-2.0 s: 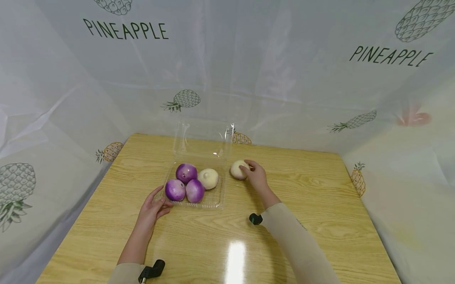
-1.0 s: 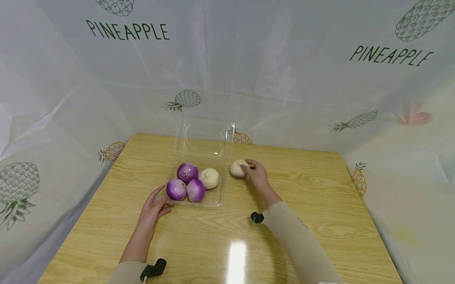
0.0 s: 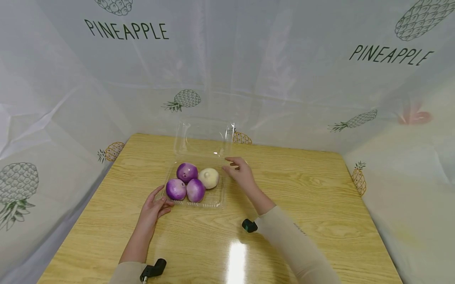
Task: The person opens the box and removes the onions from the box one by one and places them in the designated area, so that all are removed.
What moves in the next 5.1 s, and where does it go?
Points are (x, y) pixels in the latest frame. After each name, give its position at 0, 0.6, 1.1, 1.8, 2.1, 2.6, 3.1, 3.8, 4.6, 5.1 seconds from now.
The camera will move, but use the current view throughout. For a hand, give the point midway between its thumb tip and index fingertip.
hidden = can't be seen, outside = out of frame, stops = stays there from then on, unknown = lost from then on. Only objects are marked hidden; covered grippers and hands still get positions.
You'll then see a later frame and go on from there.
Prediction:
purple onion: (196, 190) (196, 190) (196, 190) (196, 190) (195, 190) (195, 190) (195, 191) (195, 191) (206, 183) (221, 176)
right hand: (224, 163) (207, 177) (198, 188) (194, 192) (194, 192) (194, 193) (194, 192) (193, 192) (203, 184) (221, 177)

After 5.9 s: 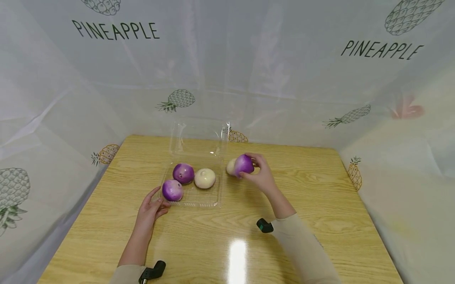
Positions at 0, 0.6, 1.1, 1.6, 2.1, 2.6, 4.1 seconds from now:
purple onion: (244, 166) (257, 165) (259, 167) (258, 168) (257, 167) (257, 168) (255, 170)
right hand: (244, 165) (257, 164) (260, 167) (257, 168) (257, 168) (256, 169) (254, 165)

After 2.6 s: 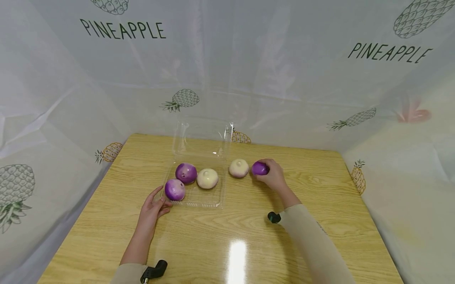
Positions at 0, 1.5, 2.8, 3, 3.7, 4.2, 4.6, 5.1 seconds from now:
right hand: (259, 170) (257, 166) (217, 176) (214, 178) (209, 179) stops

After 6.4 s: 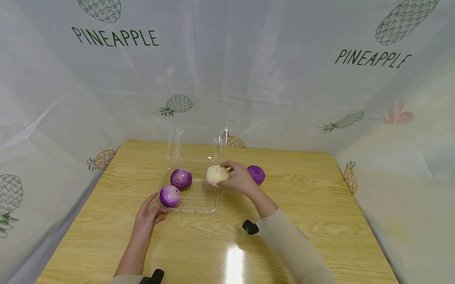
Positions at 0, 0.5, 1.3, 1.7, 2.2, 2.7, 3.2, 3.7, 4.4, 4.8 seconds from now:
white onion: (217, 176) (236, 171) (263, 167) (271, 167) (277, 172) (278, 177) stops
right hand: (219, 177) (239, 172) (268, 168) (276, 170) (282, 174) (283, 179) (280, 180) (279, 180) (279, 177) (271, 174)

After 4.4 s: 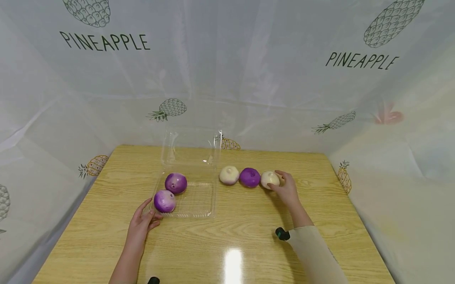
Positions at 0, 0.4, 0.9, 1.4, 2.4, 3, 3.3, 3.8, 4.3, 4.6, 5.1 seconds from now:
right hand: (274, 179) (266, 176) (244, 181) (220, 188) (184, 201) (167, 205) (162, 204) (158, 204) (155, 204) (155, 204) (159, 202)

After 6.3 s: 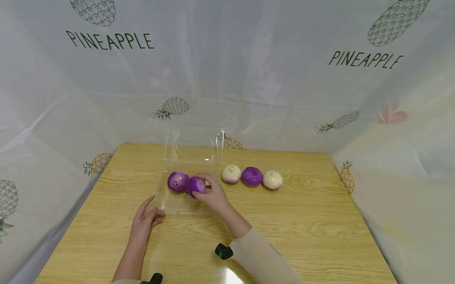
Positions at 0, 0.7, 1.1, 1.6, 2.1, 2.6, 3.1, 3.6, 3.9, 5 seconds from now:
purple onion: (196, 187) (221, 184) (236, 184) (252, 186) (270, 185) (283, 187) (294, 185) (295, 182) (295, 180) (292, 177)
right hand: (192, 187) (221, 182) (238, 183) (256, 183) (275, 183) (290, 185) (300, 182) (301, 179) (301, 176) (298, 174)

